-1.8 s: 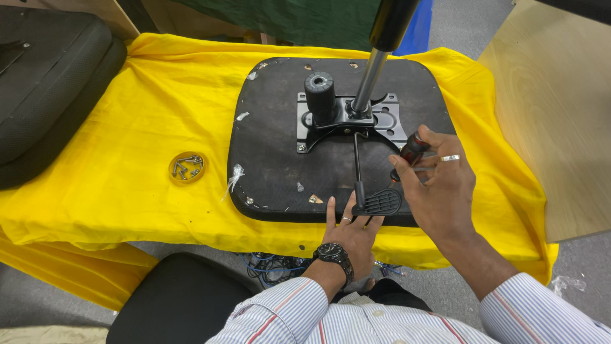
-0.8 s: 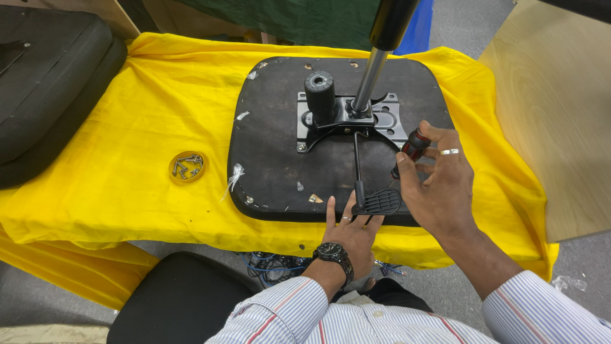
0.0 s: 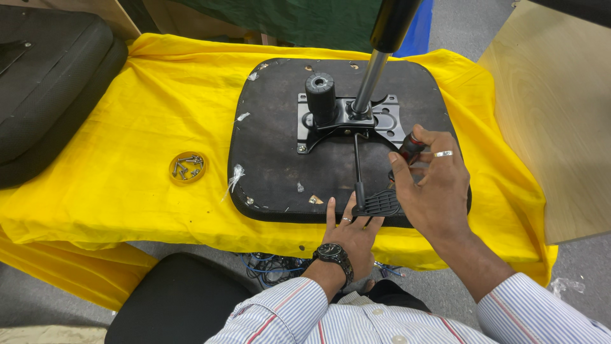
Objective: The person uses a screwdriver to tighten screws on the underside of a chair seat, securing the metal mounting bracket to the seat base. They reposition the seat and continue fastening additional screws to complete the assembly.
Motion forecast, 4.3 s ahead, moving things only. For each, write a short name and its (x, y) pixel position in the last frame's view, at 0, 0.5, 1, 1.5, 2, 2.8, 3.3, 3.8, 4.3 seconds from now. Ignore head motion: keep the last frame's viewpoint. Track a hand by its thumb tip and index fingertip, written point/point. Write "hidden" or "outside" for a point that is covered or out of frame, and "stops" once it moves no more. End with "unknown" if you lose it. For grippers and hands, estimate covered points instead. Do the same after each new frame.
red and black screwdriver: (404, 157) (403, 155) (405, 157) (406, 161) (406, 161) (409, 165) (411, 159) (421, 169) (463, 177)
right hand: (393, 158)/(417, 132) (394, 158)/(416, 131) (397, 158)/(421, 129) (396, 158)/(423, 134) (393, 159)/(422, 138) (400, 164)/(429, 140) (399, 158)/(428, 135) (420, 161)/(457, 142) (480, 140)/(508, 124)

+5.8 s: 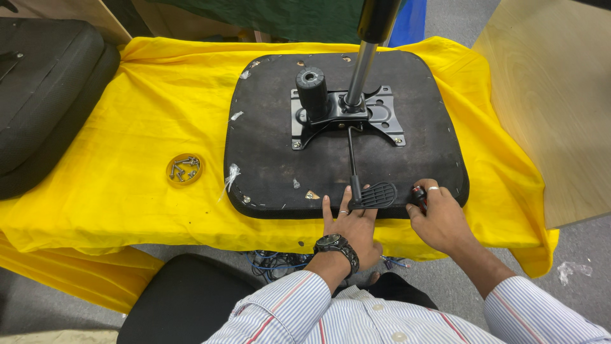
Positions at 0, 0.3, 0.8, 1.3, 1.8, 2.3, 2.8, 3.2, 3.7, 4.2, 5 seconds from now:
red and black screwdriver: (417, 197) (417, 197) (417, 199) (439, 194) (384, 177) (330, 188) (274, 188) (236, 178) (217, 170) (210, 174) (149, 155)
black chair seat with bracket and column: (340, 133) (340, 133) (340, 133) (340, 133) (340, 133) (340, 133) (355, 146) (365, 145) (375, 144) (383, 142) (336, 128)
left hand: (375, 247)/(373, 192) (381, 260)/(371, 203) (362, 269)/(340, 266) (406, 222)/(403, 222) (411, 177)/(401, 188) (353, 188)/(340, 208) (300, 192)/(281, 209) (258, 182)/(240, 199) (238, 176)/(224, 192) (225, 162)/(225, 185) (159, 132)/(187, 147)
right hand: (411, 209)/(422, 187) (411, 209)/(421, 186) (412, 208)/(423, 188) (419, 158)/(416, 152) (385, 141)/(381, 127) (383, 96)/(388, 81) (359, 55)/(384, 46) (367, 35)/(401, 47) (381, 38)/(417, 48) outside/(390, 12) outside

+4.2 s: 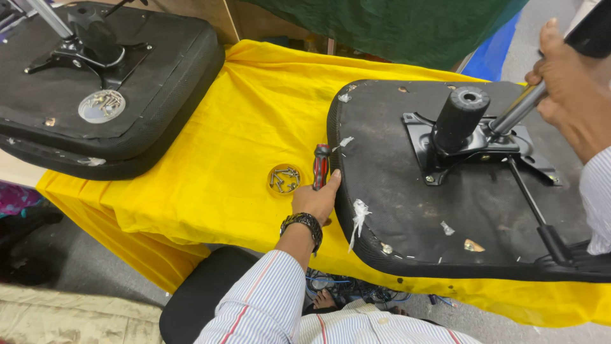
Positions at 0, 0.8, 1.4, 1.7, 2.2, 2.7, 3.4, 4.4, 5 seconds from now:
red and black screwdriver: (319, 183) (278, 160) (341, 192) (315, 178) (365, 228) (380, 238) (372, 244) (375, 240) (380, 241)
black chair seat with bracket and column: (487, 172) (441, 152) (482, 164) (467, 168) (482, 165) (470, 162) (466, 169) stops
left hand: (340, 175)/(330, 196) (298, 140)/(311, 156) (378, 193)/(371, 197) (349, 158)/(342, 166) (404, 209)/(389, 208) (415, 217)/(398, 218) (404, 223)/(390, 228) (411, 227)/(390, 236) (414, 229)/(394, 236)
right hand: (552, 23)/(538, 40) outside/(570, 4) outside/(565, 16) outside/(549, 33) (500, 17)/(537, 33) (483, 40)/(507, 55) (478, 59)/(491, 65) (533, 35)/(529, 29) (539, 29)/(541, 15)

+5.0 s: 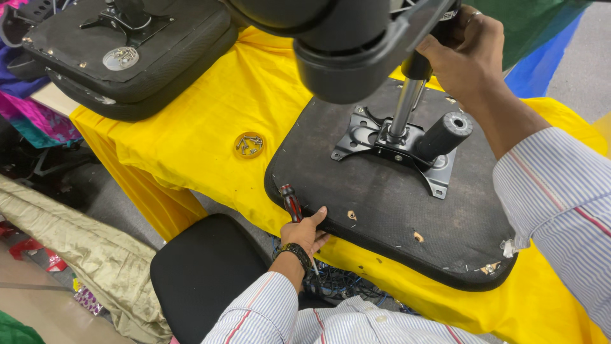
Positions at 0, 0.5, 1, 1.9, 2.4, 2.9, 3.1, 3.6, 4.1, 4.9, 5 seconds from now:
red and black screwdriver: (296, 215) (285, 216) (291, 170) (353, 200) (351, 202) (351, 204) (351, 202) (354, 205) (358, 208) (355, 205) (356, 203)
black chair seat with bracket and column: (395, 170) (388, 165) (384, 163) (396, 169) stops
small silver screw: hidden hidden hidden hidden hidden hidden hidden hidden (351, 200) (297, 175) (298, 175)
left hand: (324, 210)/(315, 216) (311, 209)/(297, 231) (305, 174)/(292, 187) (307, 168)/(305, 169) (252, 148)/(244, 147) (260, 147)/(244, 146) (258, 140)/(246, 147) (317, 159)/(316, 162) (347, 199)/(353, 195) (301, 177)/(301, 171) (302, 177)/(303, 171)
right hand: (412, 35)/(423, 24) (409, 37)/(429, 18) (406, 32)/(431, 19) (369, 179)/(372, 185) (365, 181)/(370, 186) (366, 183)/(371, 187) (367, 183)/(370, 187) (370, 184)/(372, 188) (371, 188)/(370, 192) (369, 183)/(371, 188) (371, 181)/(372, 187)

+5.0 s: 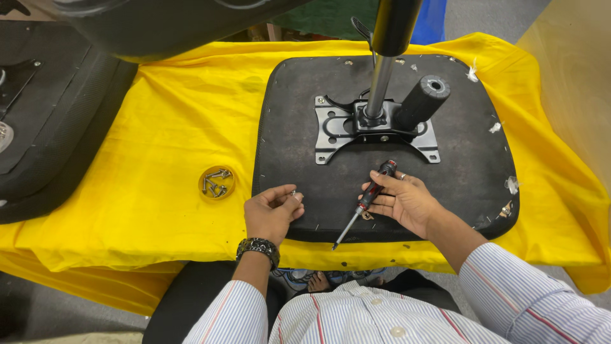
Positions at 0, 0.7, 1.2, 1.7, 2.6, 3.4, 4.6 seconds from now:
red and black screwdriver: (367, 200) (429, 206) (427, 206) (427, 205) (435, 168) (401, 185) (393, 182)
small silver screw: (294, 194) (368, 216) stops
left hand: (300, 195)/(296, 187) (368, 219)/(368, 211) (374, 221)/(370, 212) (378, 224)/(370, 215) stops
right hand: (375, 172)/(376, 177) (414, 172)/(414, 182) (411, 173)/(413, 181) (411, 173)/(413, 179) (428, 156)/(445, 106) (403, 179)/(444, 143) (382, 190)/(417, 147)

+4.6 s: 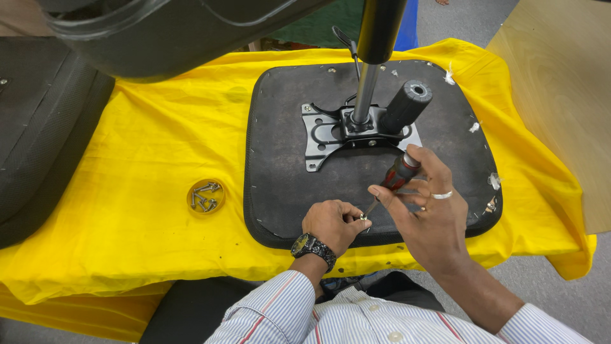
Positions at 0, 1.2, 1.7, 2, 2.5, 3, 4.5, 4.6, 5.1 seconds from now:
right hand: (378, 193)/(411, 149) (375, 185)/(398, 147) (373, 188)/(394, 150) (378, 187)/(396, 152) (375, 189)/(395, 152) (381, 187)/(394, 150) (373, 187)/(388, 146) (379, 182)/(393, 143) (390, 184)/(405, 145)

